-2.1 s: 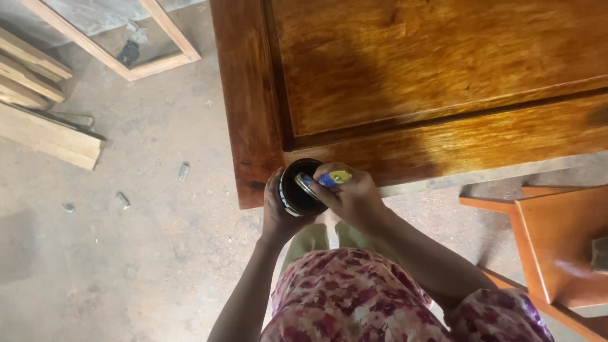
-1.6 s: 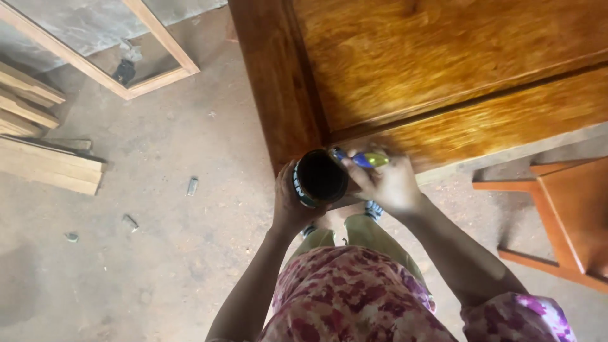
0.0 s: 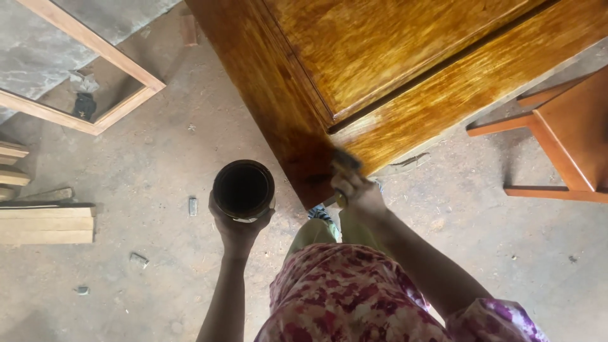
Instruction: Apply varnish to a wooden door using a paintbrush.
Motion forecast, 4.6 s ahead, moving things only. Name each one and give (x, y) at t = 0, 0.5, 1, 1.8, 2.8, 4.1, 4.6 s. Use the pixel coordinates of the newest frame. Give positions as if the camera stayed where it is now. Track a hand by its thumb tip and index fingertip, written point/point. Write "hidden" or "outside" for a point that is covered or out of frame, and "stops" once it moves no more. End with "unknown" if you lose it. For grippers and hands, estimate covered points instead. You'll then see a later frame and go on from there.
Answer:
open varnish can: (243, 192) (234, 198) (227, 201) (223, 200) (227, 196) (209, 214) (221, 210)
blue-handled paintbrush: (345, 173) (411, 109) (343, 112) (364, 112) (308, 214) (408, 111) (351, 102)
left hand: (272, 210)/(217, 187) (263, 216)/(207, 196) (256, 215)/(200, 200) (253, 214)/(197, 197) (257, 211)/(203, 190) (240, 227)/(181, 213) (252, 221)/(195, 207)
right hand: (339, 180)/(336, 176) (403, 111)/(403, 114) (333, 112)/(339, 109) (366, 104)/(371, 101) (313, 224)/(307, 215) (404, 109)/(408, 105) (349, 96)/(364, 75)

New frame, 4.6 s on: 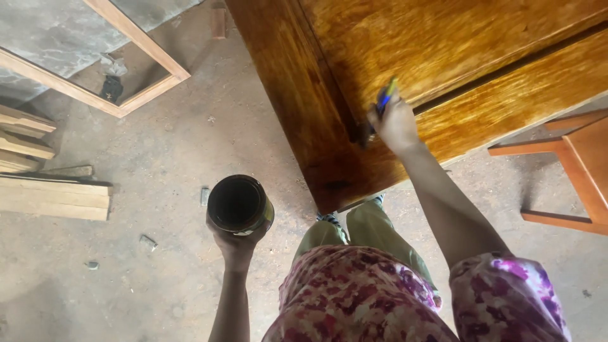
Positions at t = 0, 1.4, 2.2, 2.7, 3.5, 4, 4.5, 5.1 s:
open varnish can: (239, 206) (301, 165) (314, 163) (330, 143) (344, 153) (323, 185) (316, 206) (314, 218)
blue-handled paintbrush: (378, 111) (381, 122) (597, 36) (429, 145) (478, 116) (497, 138) (491, 159) (496, 172)
left hand: (268, 220)/(215, 200) (333, 176)/(276, 159) (346, 176)/(289, 158) (359, 162)/(306, 134) (372, 173)/(320, 143) (350, 206)/(300, 179) (342, 225)/(293, 200) (338, 236)/(290, 211)
right hand: (377, 105)/(394, 86) (376, 116)/(382, 117) (586, 37)/(590, 33) (428, 146)/(427, 137) (474, 123)/(476, 116) (494, 139)/(494, 132) (517, 153)/(513, 153) (492, 169)/(493, 167)

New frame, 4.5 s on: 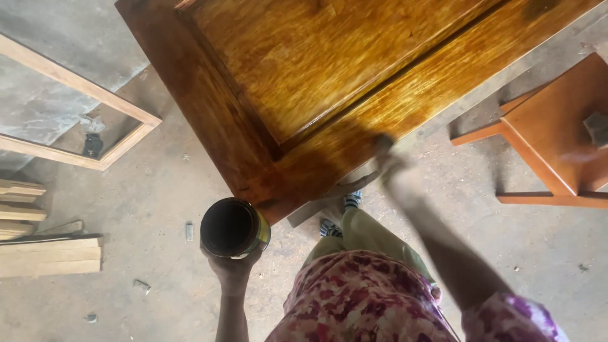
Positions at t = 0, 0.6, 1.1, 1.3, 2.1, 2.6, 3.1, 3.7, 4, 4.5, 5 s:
open varnish can: (234, 229) (235, 240) (225, 249) (224, 249) (268, 215) (313, 182) (341, 170) (347, 166) (352, 161) (350, 166) (343, 179)
blue-handled paintbrush: (385, 159) (404, 169) (436, 153) (378, 169) (449, 121) (445, 112) (496, 59) (529, 34) (481, 34) (497, 10) (513, 19)
left hand: (263, 243)/(210, 227) (263, 253)/(209, 238) (253, 261)/(198, 248) (253, 261)/(200, 247) (295, 229)/(240, 214) (340, 197)/(289, 173) (369, 184)/(318, 164) (375, 180)/(323, 162) (380, 173)/(330, 152) (376, 179)/(328, 160) (373, 189)/(319, 177)
right hand: (406, 150)/(399, 150) (400, 167)/(400, 164) (429, 151)/(429, 149) (385, 162)/(386, 160) (454, 121)/(458, 112) (457, 106)/(461, 99) (505, 58)/(511, 51) (529, 32)/(531, 29) (491, 29)/(493, 23) (485, 15)/(489, 5) (520, 3)/(520, 2)

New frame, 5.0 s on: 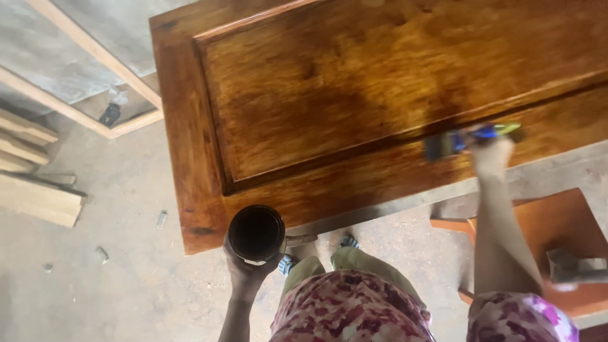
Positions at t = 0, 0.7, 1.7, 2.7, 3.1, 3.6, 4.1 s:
open varnish can: (257, 235) (207, 248) (140, 277) (98, 223) (84, 222) (49, 244) (63, 226)
blue-handled paintbrush: (467, 139) (298, 193) (274, 255) (250, 323) outside outside (86, 326)
left hand: (281, 253)/(234, 226) (231, 264)/(186, 240) (161, 296)/(125, 262) (96, 253)/(102, 206) (83, 249)/(86, 211) (44, 271)/(53, 232) (61, 243)/(59, 214)
right hand: (475, 128)/(476, 127) (293, 208)/(286, 195) (284, 255)/(288, 252) (255, 341)/(259, 335) outside outside (79, 341)/outside

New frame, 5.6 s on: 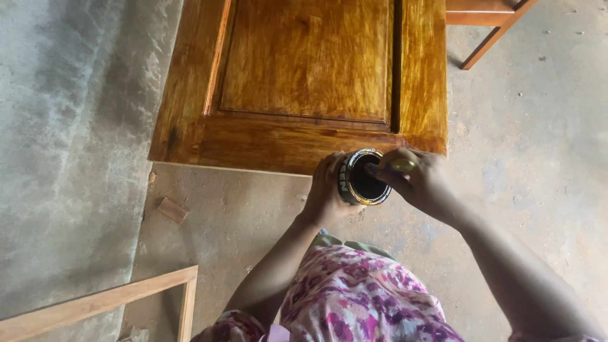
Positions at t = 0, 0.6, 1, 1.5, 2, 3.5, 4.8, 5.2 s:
open varnish can: (364, 177) (358, 170) (355, 165) (316, 140) (276, 160) (271, 110) (264, 141) (274, 130)
blue-handled paintbrush: (385, 169) (379, 165) (385, 158) (416, 118) (438, 118) (419, 54) outside (393, 94)
left hand: (365, 203)/(353, 160) (359, 193)/(337, 149) (356, 188)/(332, 145) (334, 165)/(290, 129) (302, 177)/(257, 152) (297, 122)/(254, 101) (292, 151)/(248, 130) (300, 147)/(255, 124)
right hand: (379, 176)/(381, 167) (378, 174)/(379, 163) (382, 164)/(382, 159) (429, 109)/(432, 103) (444, 113)/(449, 112) (424, 53)/(431, 44) outside (395, 103)/(394, 97)

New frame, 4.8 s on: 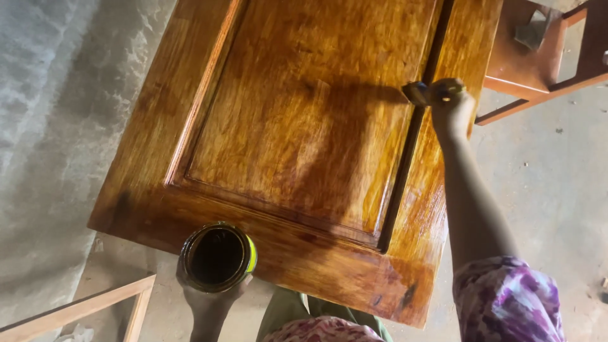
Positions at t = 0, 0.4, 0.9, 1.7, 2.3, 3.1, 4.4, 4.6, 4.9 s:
open varnish can: (218, 257) (227, 262) (215, 285) (225, 264) (220, 279) (187, 249) (136, 203) stops
blue-handled paintbrush: (430, 93) (384, 216) (380, 213) (384, 143) (365, 207) (378, 163) (324, 157) (344, 81) (316, 89)
left hand: (248, 275)/(200, 241) (256, 286)/(205, 253) (245, 306)/(186, 276) (256, 282)/(215, 251) (251, 297)/(205, 265) (218, 270)/(167, 235) (157, 230)/(112, 187) (157, 234)/(109, 193) (159, 232)/(110, 193)
right hand: (431, 90)/(430, 89) (383, 225)/(384, 222) (386, 210)/(387, 206) (384, 139)/(381, 144) (374, 199)/(365, 200) (381, 168)/(382, 168) (328, 152)/(327, 150) (348, 73)/(346, 75) (337, 79)/(324, 85)

